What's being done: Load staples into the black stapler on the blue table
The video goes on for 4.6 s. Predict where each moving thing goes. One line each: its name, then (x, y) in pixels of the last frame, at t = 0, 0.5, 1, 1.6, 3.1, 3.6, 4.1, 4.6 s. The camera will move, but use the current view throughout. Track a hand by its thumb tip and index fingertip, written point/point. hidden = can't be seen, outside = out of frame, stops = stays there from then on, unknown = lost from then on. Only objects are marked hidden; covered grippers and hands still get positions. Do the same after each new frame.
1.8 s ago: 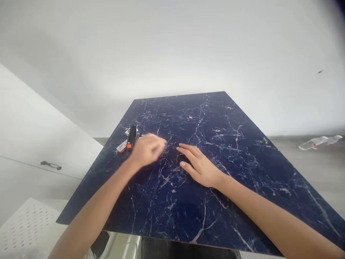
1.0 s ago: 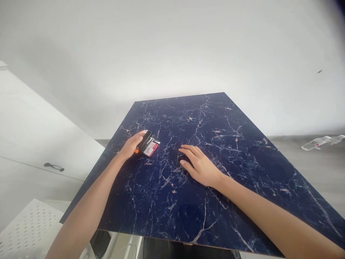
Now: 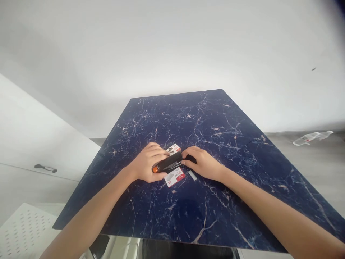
black stapler with orange tip: (168, 163) (168, 159) (168, 155) (175, 156) stops
silver strip of staples: (192, 175) (192, 175) (190, 173) (194, 155) (194, 157) stops
left hand: (166, 175)/(172, 161) (165, 165)/(167, 158) (165, 161)/(167, 153) (170, 162)/(171, 152) (169, 161)/(170, 152) stops
right hand: (183, 161)/(181, 159) (188, 159)/(186, 157) (191, 173)/(199, 169) (197, 153)/(198, 157) (194, 160)/(193, 157) (194, 161)/(193, 157) (194, 161)/(192, 157) (196, 161)/(199, 158)

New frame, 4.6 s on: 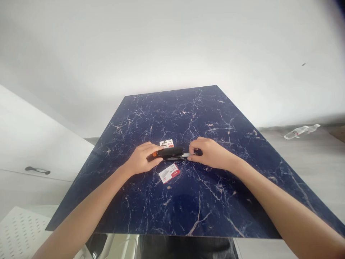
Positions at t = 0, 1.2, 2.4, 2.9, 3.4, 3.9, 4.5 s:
black stapler with orange tip: (169, 153) (168, 153) (167, 154) (168, 152) (168, 150) (175, 148) (180, 152)
red and white staple box: (169, 173) (169, 173) (169, 173) (169, 173) (169, 173) (169, 173) (166, 161)
left hand: (161, 158)/(163, 149) (158, 162)/(157, 154) (159, 163)/(159, 154) (159, 161)/(160, 152) (160, 161)/(160, 152) (170, 172)/(172, 162) (170, 167)/(167, 158)
right hand: (190, 157)/(193, 154) (191, 160)/(194, 161) (182, 162)/(186, 160) (182, 161)/(184, 158) (182, 160)/(184, 157) (185, 153)/(181, 147) (186, 152)/(181, 147)

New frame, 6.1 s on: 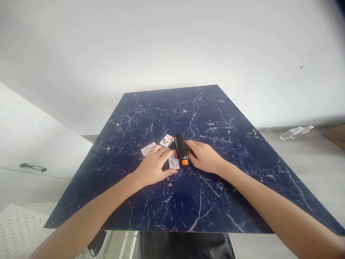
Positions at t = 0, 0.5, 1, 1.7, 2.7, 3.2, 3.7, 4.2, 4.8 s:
black stapler with orange tip: (181, 150) (181, 150) (181, 150) (181, 150) (182, 149) (181, 149) (181, 149) (191, 144) (246, 122)
white box with stapler picture: (167, 140) (167, 140) (167, 140) (167, 140) (169, 140) (170, 140) (173, 143) (181, 139) (236, 120)
red and white staple box: (148, 149) (148, 149) (153, 155) (172, 161) (174, 159) (173, 159) (173, 159) (182, 152) (237, 130)
left hand: (175, 170)/(176, 153) (172, 167)/(174, 152) (150, 164)/(159, 149) (171, 172)/(176, 155) (177, 171)/(177, 142) (167, 149)/(172, 139) (173, 177)/(168, 136) (184, 168)/(181, 132) (241, 142)/(233, 113)
right hand: (190, 152)/(182, 147) (189, 161)/(190, 160) (188, 162)/(190, 161) (188, 161)/(189, 160) (189, 160)/(189, 160) (189, 160)/(190, 160) (191, 159)/(191, 160) (203, 148)/(199, 149) (255, 119)/(251, 113)

